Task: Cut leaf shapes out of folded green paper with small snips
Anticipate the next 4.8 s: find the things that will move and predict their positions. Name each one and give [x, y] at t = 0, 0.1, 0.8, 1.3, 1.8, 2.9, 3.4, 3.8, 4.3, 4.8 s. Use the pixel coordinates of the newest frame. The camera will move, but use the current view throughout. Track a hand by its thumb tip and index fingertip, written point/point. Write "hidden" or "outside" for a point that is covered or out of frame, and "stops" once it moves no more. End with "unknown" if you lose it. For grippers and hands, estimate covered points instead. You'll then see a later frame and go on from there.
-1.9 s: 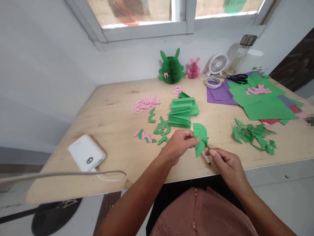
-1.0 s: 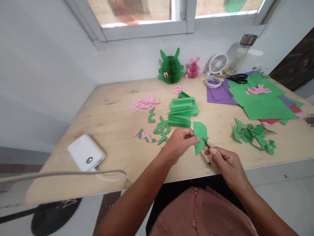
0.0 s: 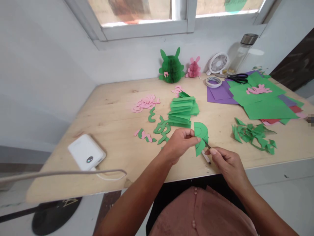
folded green paper with drawn leaf outlines: [201, 137] [201, 137] [198, 136] [202, 143] [202, 145] [199, 142] [204, 145] [203, 151] [198, 147] [192, 144]
small thread snips with blue handles: [210, 147] [210, 147] [209, 148] [218, 138] [216, 138] [216, 141] [218, 139] [215, 142] [212, 144] [214, 147]
left hand: [203, 140]/[198, 144] [203, 140]/[199, 144] [200, 139]/[197, 142] [205, 145]/[204, 145] [208, 145]/[206, 144] [185, 144]/[189, 137] [190, 145]/[195, 144] [189, 147]/[197, 146] [197, 147]/[191, 152] [192, 144]/[185, 147]
right hand: [210, 149]/[203, 156] [210, 150]/[203, 156] [211, 152]/[205, 159] [212, 142]/[207, 143] [205, 141]/[206, 144] [207, 145]/[209, 151] [209, 141]/[207, 147] [205, 146]/[207, 151] [203, 148]/[203, 153] [214, 148]/[206, 154]

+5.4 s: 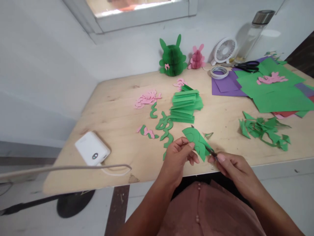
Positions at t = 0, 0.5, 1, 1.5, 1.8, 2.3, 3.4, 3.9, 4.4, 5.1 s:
folded green paper with drawn leaf outlines: [197, 142] [199, 144] [201, 144] [202, 144] [202, 145] [203, 147] [204, 149] [204, 147] [203, 148] [203, 150]
small thread snips with blue handles: [212, 153] [213, 153] [215, 154] stops
left hand: [197, 143]/[190, 147] [199, 146]/[192, 149] [201, 147]/[198, 151] [201, 148]/[200, 151] [202, 151]/[202, 154] [203, 152]/[205, 157] [204, 153]/[205, 156] [201, 148]/[202, 149] [201, 147]/[201, 150] [204, 149]/[203, 151]
right hand: [217, 155]/[221, 175] [216, 154]/[224, 172] [216, 153]/[224, 170] [218, 153]/[227, 170] [218, 152]/[227, 171] [218, 153]/[225, 174] [219, 154]/[228, 176] [218, 154]/[229, 177] [219, 157]/[228, 178] [216, 156]/[226, 174]

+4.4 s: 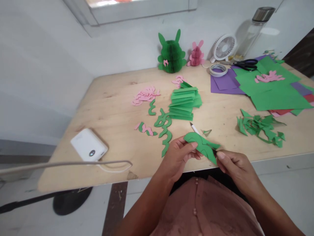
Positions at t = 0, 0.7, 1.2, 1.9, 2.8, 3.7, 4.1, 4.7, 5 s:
left hand: [199, 144]/[199, 146] [203, 146]/[202, 147] [203, 146]/[202, 148] [206, 148]/[205, 150] [204, 146]/[203, 148] [203, 144]/[201, 148] stops
right hand: [217, 153]/[226, 173] [214, 152]/[223, 170] [214, 152]/[222, 170] [215, 153]/[217, 170] [215, 154]/[220, 171] [213, 153]/[223, 171] stops

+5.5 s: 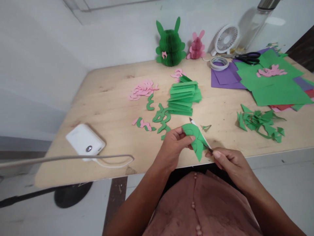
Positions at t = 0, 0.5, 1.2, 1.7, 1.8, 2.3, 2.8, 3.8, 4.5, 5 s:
left hand: [197, 138]/[197, 136] [197, 135]/[193, 135] [201, 139]/[198, 143] [201, 141]/[202, 145] stops

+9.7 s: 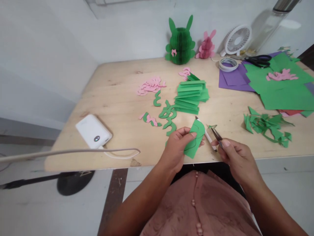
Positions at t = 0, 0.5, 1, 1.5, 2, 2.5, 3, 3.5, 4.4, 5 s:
folded green paper with drawn leaf outlines: [195, 138] [200, 141] [200, 139] [201, 139] [201, 139] [202, 139] [200, 139] [202, 146] [202, 133] [194, 125]
small thread snips with blue handles: [218, 138] [212, 140] [211, 140] [212, 140] [211, 139] [211, 139] [217, 137] [222, 133] [229, 129] [223, 144]
left hand: [200, 133]/[195, 135] [205, 136]/[201, 137] [205, 134]/[201, 137] [206, 133]/[202, 135] [206, 131]/[202, 135] [206, 133]/[202, 136] [205, 133]/[201, 135] [212, 142]/[206, 143] [209, 140]/[207, 141] [196, 132]/[195, 132]
right hand: [220, 141]/[212, 147] [215, 140]/[213, 158] [212, 137]/[210, 153] [213, 136]/[210, 152] [213, 136]/[211, 153] [213, 136]/[210, 153] [219, 134]/[209, 141] [214, 136]/[217, 143] [216, 130]/[225, 145] [225, 140]/[212, 146]

